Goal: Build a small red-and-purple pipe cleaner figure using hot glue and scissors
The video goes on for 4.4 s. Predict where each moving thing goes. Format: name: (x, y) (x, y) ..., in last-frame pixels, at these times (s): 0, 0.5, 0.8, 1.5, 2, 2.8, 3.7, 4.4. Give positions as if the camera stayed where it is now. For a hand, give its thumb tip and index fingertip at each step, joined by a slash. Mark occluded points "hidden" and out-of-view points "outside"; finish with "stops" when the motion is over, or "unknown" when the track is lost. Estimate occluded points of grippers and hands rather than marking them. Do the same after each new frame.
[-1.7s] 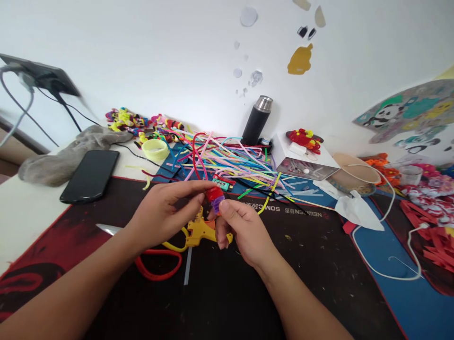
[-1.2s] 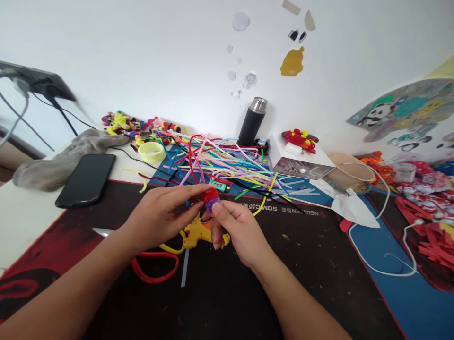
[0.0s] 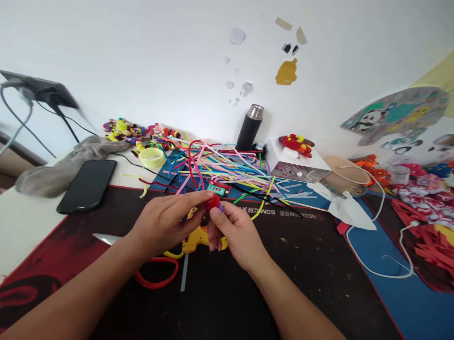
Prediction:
red-and-purple pipe cleaner figure: (216, 204) (211, 208) (210, 207) (208, 205) (209, 206) (207, 210) (214, 204) (213, 205)
left hand: (202, 208)/(216, 198) (211, 206)/(213, 207) (211, 209)/(209, 209) (212, 204)/(208, 204) (211, 210)/(215, 198) (211, 212)/(214, 204) (205, 207)/(218, 196) (206, 207)/(213, 197)
right hand: (211, 205)/(210, 222) (198, 213)/(204, 221) (198, 214)/(204, 221) (207, 206)/(206, 221) (213, 202)/(214, 223) (211, 205)/(212, 229) (220, 195)/(211, 222) (216, 197)/(219, 226)

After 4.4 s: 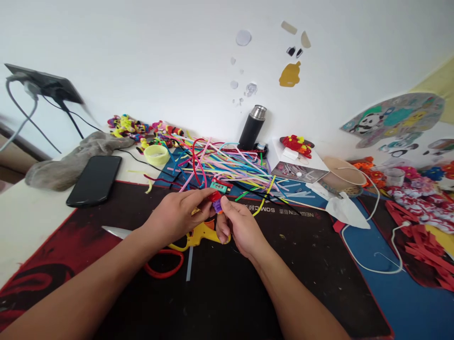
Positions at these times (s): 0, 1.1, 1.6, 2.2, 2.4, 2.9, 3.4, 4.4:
left hand: (210, 203)/(217, 194) (215, 204)/(216, 194) (216, 203)/(215, 192) (217, 201)/(217, 196) (212, 191)/(215, 184) (216, 198)/(215, 194) (215, 200)/(218, 191) (216, 199)/(216, 190)
right hand: (221, 194)/(222, 221) (219, 197)/(217, 217) (214, 199)/(212, 215) (207, 208)/(209, 214) (211, 204)/(210, 213) (212, 203)/(209, 215) stops

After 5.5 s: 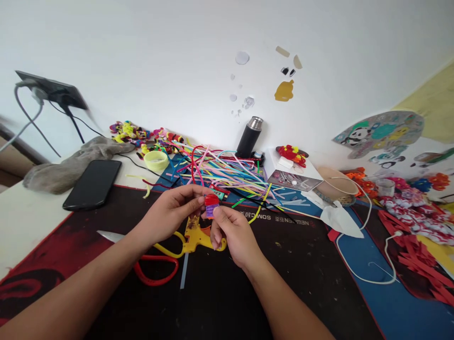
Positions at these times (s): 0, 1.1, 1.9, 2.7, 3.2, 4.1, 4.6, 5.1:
left hand: (210, 198)/(213, 197) (207, 196)/(204, 200) (199, 197)/(197, 189) (212, 206)/(214, 200) (210, 207)/(214, 193) (206, 206)/(210, 198) (204, 205)/(211, 199) (206, 205)/(214, 194)
right hand: (215, 205)/(206, 222) (217, 203)/(202, 222) (220, 201)/(205, 220) (217, 204)/(210, 228) (216, 203)/(213, 230) (208, 208)/(206, 227) (204, 211)/(207, 229) (218, 203)/(214, 227)

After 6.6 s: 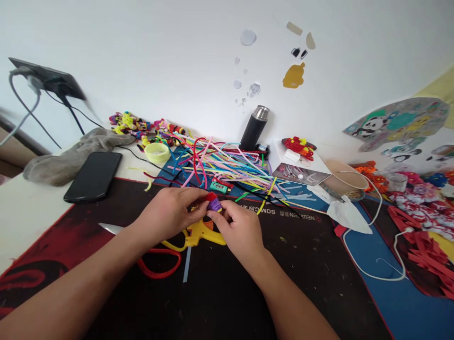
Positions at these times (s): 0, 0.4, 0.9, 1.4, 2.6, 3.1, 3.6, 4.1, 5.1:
left hand: (207, 200)/(210, 199) (209, 201)/(209, 199) (204, 205)/(205, 203) (203, 205)/(207, 202) (212, 201)/(215, 191) (206, 200)/(216, 192) (206, 199)/(215, 195) (205, 199)/(215, 192) (204, 199)/(211, 196)
right hand: (208, 209)/(214, 216) (207, 211)/(215, 216) (203, 218)/(211, 219) (206, 216)/(212, 217) (208, 208)/(214, 219) (211, 203)/(209, 214) (214, 202)/(211, 217) (214, 201)/(213, 217) (208, 204)/(209, 218)

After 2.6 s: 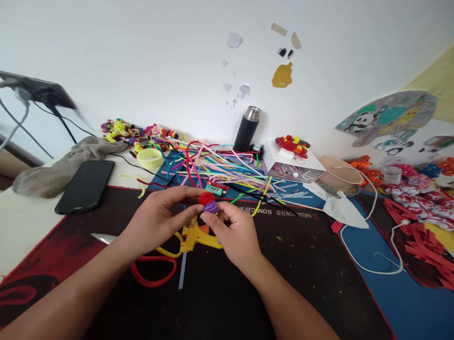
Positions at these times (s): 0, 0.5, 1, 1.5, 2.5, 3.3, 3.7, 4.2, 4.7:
left hand: (204, 206)/(207, 195) (198, 205)/(208, 196) (198, 204)/(207, 199) (197, 204)/(208, 196) (196, 204)/(204, 200) (201, 205)/(207, 194) (201, 203)/(207, 199) (201, 207)/(204, 202) (201, 208)/(203, 207)
right hand: (201, 213)/(208, 224) (203, 208)/(202, 219) (205, 207)/(205, 222) (206, 206)/(206, 222) (200, 209)/(203, 223) (213, 202)/(206, 224) (215, 201)/(208, 225) (207, 207)/(205, 225) (200, 211)/(206, 226)

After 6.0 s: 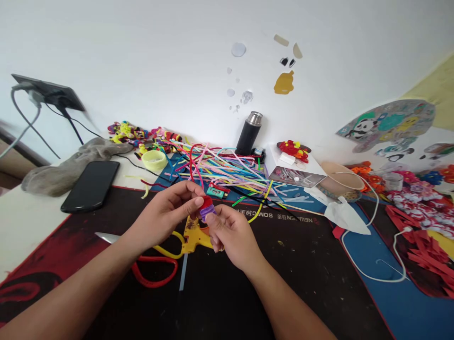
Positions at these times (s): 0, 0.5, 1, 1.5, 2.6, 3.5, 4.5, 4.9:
left hand: (208, 198)/(203, 201) (207, 204)/(209, 197) (205, 205)/(209, 195) (206, 204)/(209, 201) (206, 203)/(206, 205) (205, 208)/(209, 206) (200, 205)/(210, 204) (202, 205)/(208, 202)
right hand: (203, 212)/(206, 223) (210, 206)/(211, 224) (208, 208)/(206, 218) (205, 211)/(205, 224) (199, 215)/(198, 224) (200, 214)/(195, 229) (203, 211)/(207, 232) (206, 210)/(207, 229)

